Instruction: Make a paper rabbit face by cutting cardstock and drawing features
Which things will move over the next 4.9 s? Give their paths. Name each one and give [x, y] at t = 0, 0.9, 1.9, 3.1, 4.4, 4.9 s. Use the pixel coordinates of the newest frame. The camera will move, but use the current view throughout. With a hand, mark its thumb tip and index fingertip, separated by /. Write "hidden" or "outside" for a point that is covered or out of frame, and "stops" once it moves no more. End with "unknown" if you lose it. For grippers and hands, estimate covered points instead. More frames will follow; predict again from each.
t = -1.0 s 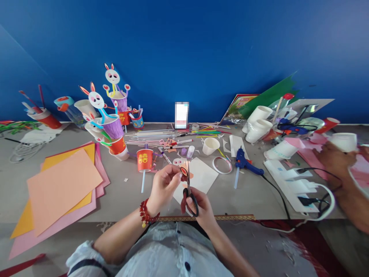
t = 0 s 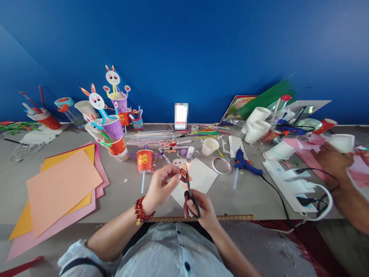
small red and peach paper ear cutout: [183, 174] [183, 175] [183, 177] [184, 180] stops
left hand: [180, 174]/[182, 179] [180, 175]/[183, 180] [179, 176]/[182, 179] [178, 181]/[184, 184] stops
right hand: [186, 200]/[186, 205] [188, 201]/[190, 208] [188, 202]/[193, 209] [191, 204]/[195, 210] [194, 205]/[197, 209] [195, 203]/[199, 208]

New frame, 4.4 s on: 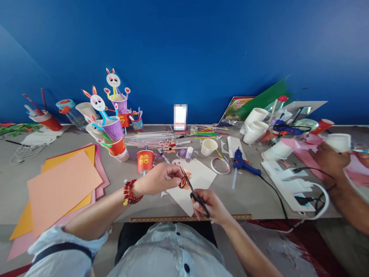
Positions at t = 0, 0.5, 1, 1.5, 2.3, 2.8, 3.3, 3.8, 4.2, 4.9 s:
black-handled scissors: [194, 193] [194, 193] [194, 191] [199, 179] [197, 177] [188, 190] [187, 189] [187, 188] [200, 181] [196, 185]
small red and peach paper ear cutout: [183, 182] [182, 182] [182, 181] [184, 174] [184, 179] [183, 171] [182, 171] [182, 170] [177, 171] [176, 191]
peach cardstock scrap: [187, 173] [187, 173] [189, 171] [182, 186] stops
left hand: [178, 181]/[184, 186] [179, 180]/[184, 185] [179, 179]/[184, 183] [181, 173]/[182, 176] [181, 178]/[181, 183] [180, 172]/[180, 176] [179, 172]/[180, 176] [180, 172]/[180, 176] [175, 171]/[176, 174] [173, 192]/[177, 194]
right hand: [192, 203]/[196, 208] [194, 202]/[198, 207] [193, 201]/[199, 207] [190, 186]/[191, 180] [186, 183]/[189, 185] [183, 199]/[180, 201] [183, 196]/[180, 200] [182, 195]/[182, 198] [190, 185]/[192, 185] [194, 191]/[195, 189]

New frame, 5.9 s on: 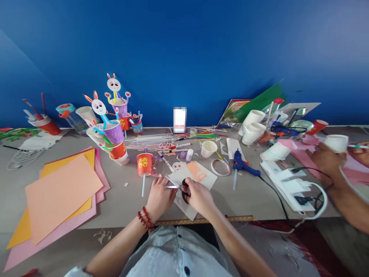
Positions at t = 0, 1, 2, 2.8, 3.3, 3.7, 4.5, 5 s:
black-handled scissors: [182, 189] [197, 202] [189, 201] [201, 182] [194, 190] [190, 197] stops
small red and peach paper ear cutout: [177, 192] [179, 191] [178, 188] [185, 189] [181, 184] stops
left hand: [174, 188]/[175, 187] [179, 190]/[178, 195] [177, 187]/[174, 193] [181, 189]/[183, 193] [181, 182]/[179, 188] stops
right hand: [187, 195]/[184, 186] [185, 196]/[187, 194] [187, 207]/[186, 213] [189, 187]/[191, 190] [186, 195]/[187, 199] [183, 204]/[184, 206] [183, 202]/[185, 206] [183, 204]/[189, 209]

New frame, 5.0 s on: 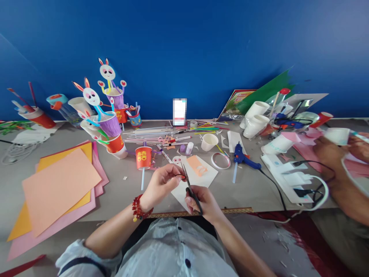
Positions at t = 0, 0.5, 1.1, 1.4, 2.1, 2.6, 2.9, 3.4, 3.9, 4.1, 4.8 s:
black-handled scissors: [191, 190] [192, 189] [190, 190] [190, 190] [190, 189] [204, 176] [200, 177] [197, 185] [194, 192] stops
small red and peach paper ear cutout: [183, 178] [184, 178] [185, 177] [186, 178] [186, 178] [190, 185] [188, 185] [184, 181] stops
left hand: [182, 177]/[180, 180] [184, 176]/[183, 180] [185, 175]/[181, 178] [185, 176]/[182, 179] [185, 176]/[182, 181] [185, 184]/[186, 187] [184, 185]/[187, 186] [182, 180]/[183, 182] stops
right hand: [183, 198]/[189, 202] [183, 199]/[191, 202] [185, 197]/[183, 199] [184, 197]/[183, 199] [183, 196]/[184, 199] [193, 183]/[193, 184] [189, 185]/[191, 187] [186, 192]/[190, 194] [187, 201]/[191, 206] stops

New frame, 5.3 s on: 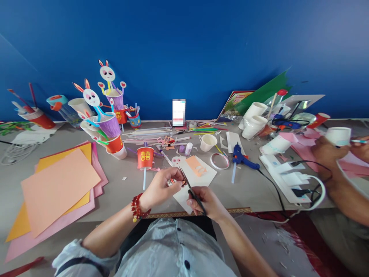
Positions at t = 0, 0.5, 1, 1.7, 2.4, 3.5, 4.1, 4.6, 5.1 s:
black-handled scissors: [192, 191] [198, 188] [200, 192] [201, 192] [192, 201] [200, 186] [188, 194] [199, 182] [201, 188]
small red and peach paper ear cutout: [183, 183] [180, 182] [182, 190] [182, 185] [180, 182] [171, 180] [171, 181] [171, 181] [174, 178]
left hand: [180, 183]/[182, 184] [180, 181]/[179, 183] [184, 190]/[182, 193] [184, 185]/[183, 188] [181, 184]/[181, 186] [172, 175]/[172, 177] [193, 186]/[190, 189] [170, 177]/[170, 180] [173, 177]/[175, 180]
right hand: [184, 201]/[192, 205] [189, 193]/[197, 194] [189, 195]/[190, 196] [186, 190]/[189, 193] [182, 205]/[188, 210] [195, 190]/[201, 190] [183, 191]/[184, 189] [199, 183]/[199, 181] [182, 165]/[177, 160]

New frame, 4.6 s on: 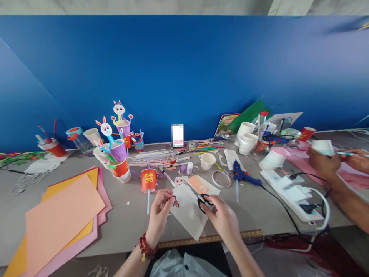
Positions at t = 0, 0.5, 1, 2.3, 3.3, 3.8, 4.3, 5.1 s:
small red and peach paper ear cutout: [175, 202] [178, 199] [179, 196] [176, 201] [182, 197] hidden hidden hidden
white paper rabbit face: [179, 182] [178, 182] [179, 180] [172, 187] [177, 186] stops
left hand: [174, 197]/[174, 201] [177, 198]/[179, 201] [178, 197]/[179, 197] [170, 189]/[169, 185] [181, 193]/[181, 199] [179, 195]/[178, 187] [179, 195]/[181, 187] [181, 194]/[181, 182]
right hand: [203, 203]/[203, 201] [185, 185]/[179, 180] [182, 181]/[178, 178] [183, 198]/[179, 198] [189, 195]/[185, 199] [189, 202]/[187, 206] [192, 203]/[185, 204] [187, 185]/[187, 182]

